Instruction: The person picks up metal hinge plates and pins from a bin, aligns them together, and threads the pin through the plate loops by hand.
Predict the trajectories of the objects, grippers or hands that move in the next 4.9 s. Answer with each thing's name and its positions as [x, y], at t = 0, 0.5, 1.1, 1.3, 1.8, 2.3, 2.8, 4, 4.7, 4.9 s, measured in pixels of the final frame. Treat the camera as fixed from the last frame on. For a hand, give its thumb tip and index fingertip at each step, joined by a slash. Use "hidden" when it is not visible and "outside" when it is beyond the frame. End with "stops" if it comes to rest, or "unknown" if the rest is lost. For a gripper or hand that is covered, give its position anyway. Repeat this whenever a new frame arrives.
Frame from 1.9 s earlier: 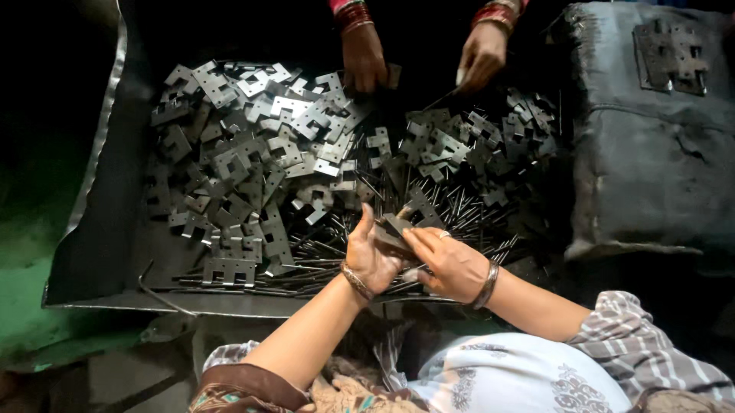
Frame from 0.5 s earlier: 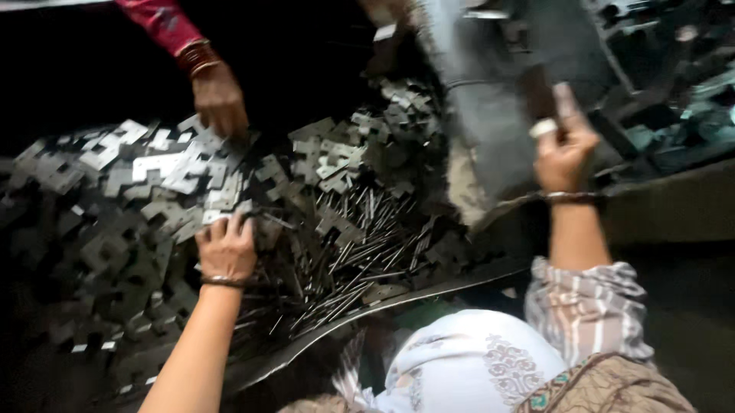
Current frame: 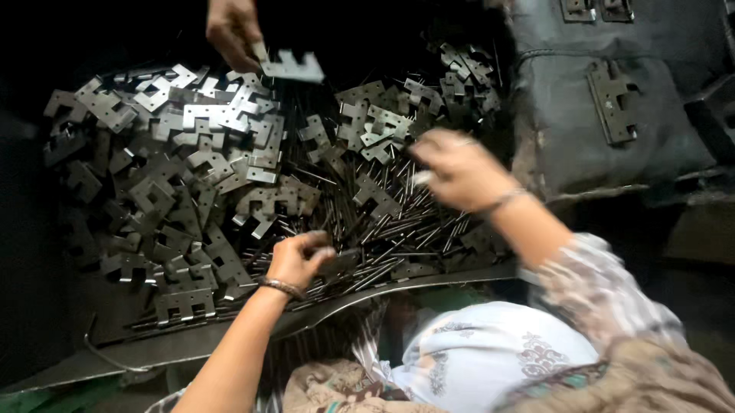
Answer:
notched steel hinge plate: [339, 262] [345, 270] [322, 282] [303, 277] [263, 228] [357, 211] [459, 153] [612, 101] hidden hidden
small steel hinge leaf: hidden hidden [449, 179] [439, 182] [409, 191] [368, 214] [465, 164] [620, 89] hidden hidden
notched steel hinge plate: hidden hidden hidden hidden hidden hidden hidden [219, 189] [292, 195] [318, 216]
small steel hinge leaf: hidden hidden hidden hidden hidden hidden hidden hidden [412, 184] [363, 181]
left hand: [325, 249]/[324, 235] [323, 274]/[334, 252] [311, 302]/[322, 275] [294, 308]/[324, 261] [263, 267]/[270, 222] [329, 203]/[356, 185] [315, 207]/[290, 179] [246, 213]/[239, 167] [327, 196]/[330, 200] [328, 214]/[331, 198]
right hand: [432, 177]/[422, 148] [390, 203]/[367, 174] [450, 189]/[457, 172] [442, 202]/[447, 183] [416, 219]/[407, 195] [366, 243]/[346, 204] [482, 162]/[466, 135] [491, 240]/[479, 213] [429, 200]/[420, 179] [425, 217]/[395, 214]

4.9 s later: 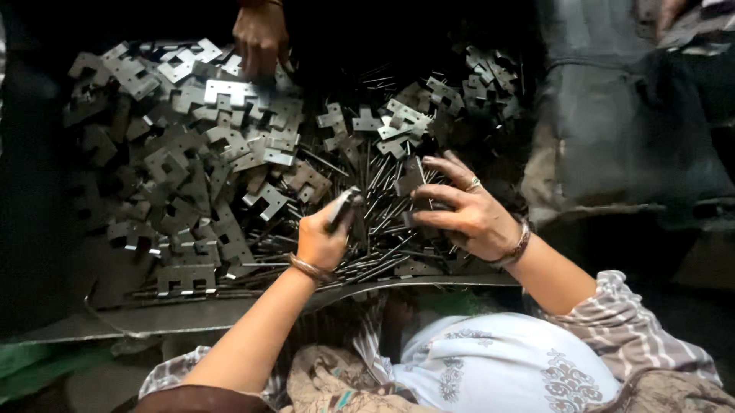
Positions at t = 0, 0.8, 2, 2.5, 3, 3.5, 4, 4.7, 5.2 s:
notched steel hinge plate: [341, 210] [386, 202] [610, 116] hidden hidden hidden hidden hidden hidden
small steel hinge leaf: [411, 179] [410, 190] [620, 108] hidden hidden hidden hidden hidden hidden
notched steel hinge plate: hidden hidden [256, 210] [328, 240] [314, 252] [334, 212] [340, 214] [644, 102] [634, 134]
small steel hinge leaf: hidden hidden hidden [458, 233] [425, 181] [442, 222] [422, 181] [654, 93] [642, 122]
left hand: [347, 209]/[352, 194] [388, 215]/[384, 193] [224, 208]/[261, 159] [323, 239]/[322, 236] [312, 255]/[311, 254] [336, 212]/[335, 208] [358, 212]/[365, 195] [328, 205]/[327, 173] [317, 212]/[328, 182]
right hand: [447, 222]/[420, 215] [418, 216]/[407, 183] [513, 261]/[495, 236] [476, 250]/[466, 231] [435, 203]/[430, 181] [448, 206]/[439, 208] [435, 193]/[431, 166] [627, 116]/[638, 87] [410, 223]/[400, 195]

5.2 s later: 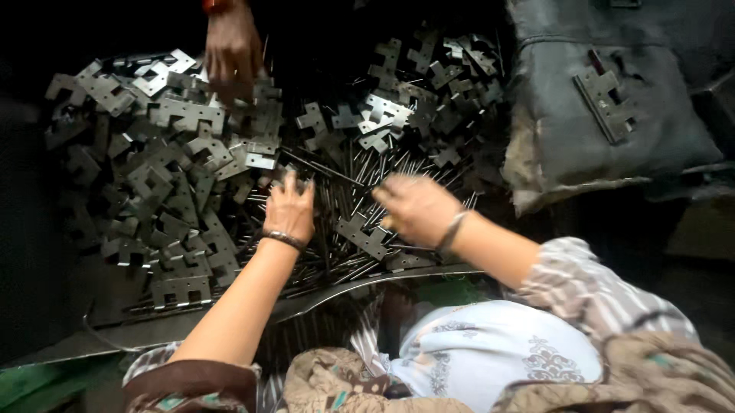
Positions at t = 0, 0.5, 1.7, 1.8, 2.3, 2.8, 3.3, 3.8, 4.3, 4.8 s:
small steel hinge leaf: [364, 235] hidden [426, 214] [427, 214] [421, 172] [380, 210] [373, 204] [525, 120] [637, 78] [637, 78]
notched steel hinge plate: hidden [302, 189] [345, 193] [341, 183] [367, 235] [375, 239] [367, 211] [514, 127] [627, 86] [627, 86]
notched steel hinge plate: hidden hidden hidden hidden hidden hidden hidden hidden [361, 245] [274, 192]
left hand: [303, 212]/[310, 181] [303, 184]/[295, 174] [344, 186]/[355, 173] [344, 185]/[348, 173] [357, 201]/[378, 188] [363, 203]/[376, 192] [333, 173]/[373, 169] [325, 208]/[308, 182] [347, 233]/[345, 226] [276, 216]/[272, 175]
right hand: [391, 217]/[377, 189] [392, 244]/[373, 224] [436, 207]/[431, 189] [439, 205]/[434, 189] [424, 188]/[420, 151] [398, 224]/[379, 187] [390, 222]/[380, 183] [522, 140]/[525, 105] [482, 180]/[473, 159] [489, 183]/[485, 162]

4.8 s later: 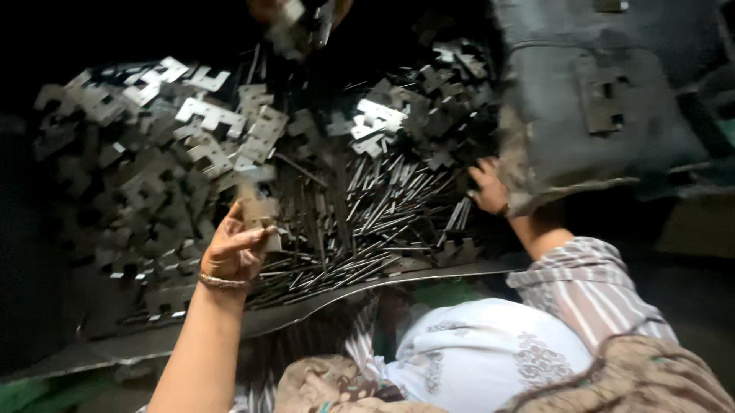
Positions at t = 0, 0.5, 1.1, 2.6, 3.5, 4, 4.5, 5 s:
notched steel hinge plate: [260, 209] [306, 248] [301, 250] [342, 194] [491, 131] [592, 89] hidden hidden
small steel hinge leaf: hidden hidden hidden [352, 192] [499, 127] [598, 83] hidden hidden
notched steel hinge plate: hidden hidden hidden hidden [314, 252] [245, 215] [341, 261] [343, 265]
left hand: [262, 232]/[257, 192] [298, 255]/[297, 239] [303, 268]/[293, 248] [338, 201]/[345, 197] [313, 258]/[316, 245] [276, 241]/[275, 202] [332, 263]/[339, 254] [332, 270]/[341, 264]
right hand: [472, 192]/[468, 171] [439, 261]/[435, 243] [469, 261]/[453, 240] [375, 226]/[349, 201] [632, 82]/[644, 37] [414, 244]/[408, 237] [426, 258]/[415, 243] [399, 222]/[398, 204]

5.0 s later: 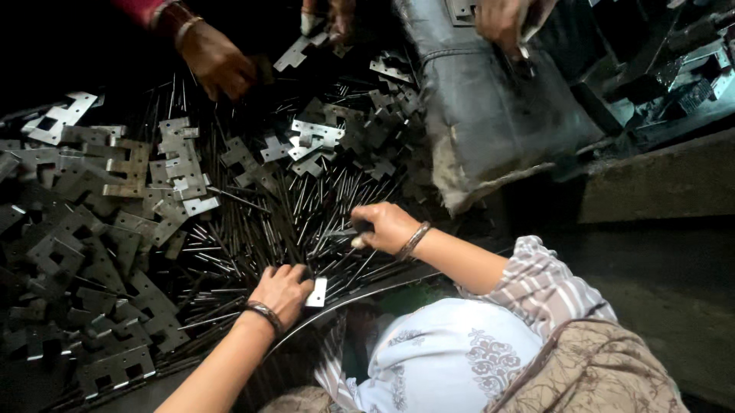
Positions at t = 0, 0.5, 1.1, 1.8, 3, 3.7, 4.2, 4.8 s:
notched steel hinge plate: [308, 290] [188, 259] [301, 220] [526, 87] [526, 87] hidden hidden hidden
small steel hinge leaf: [361, 227] [394, 177] [310, 206] [523, 74] [523, 74] hidden hidden hidden
notched steel hinge plate: hidden hidden hidden [225, 235] [290, 274] [292, 290] [237, 347] [207, 361]
left hand: [297, 298]/[306, 289] [194, 233]/[204, 228] [278, 227]/[284, 210] [213, 251]/[209, 244] [282, 285]/[284, 272] [279, 304]/[286, 280] [242, 353]/[232, 326] [223, 353]/[200, 341]
right hand: [358, 239]/[354, 221] [390, 193]/[383, 172] [330, 234]/[309, 201] [437, 169]/[418, 147] [411, 186]/[414, 144] [422, 184]/[415, 137] [425, 170]/[416, 129] [367, 228]/[343, 191]

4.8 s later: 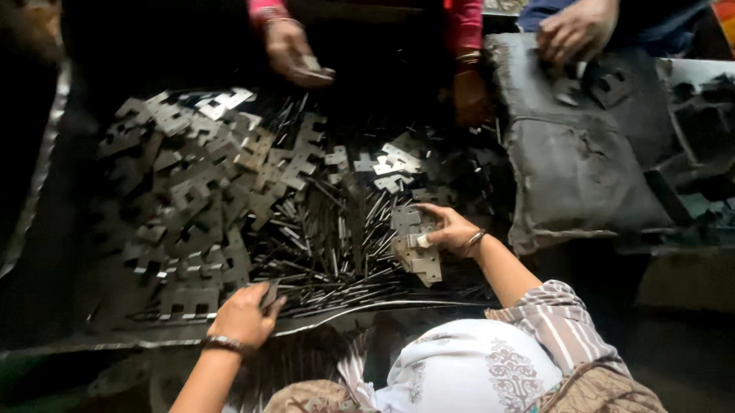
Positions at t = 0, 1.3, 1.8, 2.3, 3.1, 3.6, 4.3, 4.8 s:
notched steel hinge plate: [270, 298] [316, 242] [284, 218] [383, 202] [587, 162] stops
small steel hinge leaf: [411, 235] [374, 219] [374, 203] [384, 194] [593, 158] stops
notched steel hinge plate: hidden hidden hidden hidden [295, 247] [319, 273] [331, 292] [282, 260]
small steel hinge leaf: hidden hidden hidden hidden hidden [347, 220] [346, 176] hidden
left hand: [280, 301]/[265, 286] [313, 240]/[317, 237] [292, 198]/[302, 190] [321, 199]/[299, 183] [282, 249]/[291, 237] [325, 280]/[326, 252] [319, 310]/[336, 288] [302, 266]/[295, 257]
right hand: [425, 240]/[412, 206] [394, 220]/[400, 204] [392, 227]/[385, 209] [401, 215]/[396, 186] [476, 169]/[466, 147] [362, 236]/[359, 213] [346, 190]/[349, 172] [342, 192]/[333, 177]

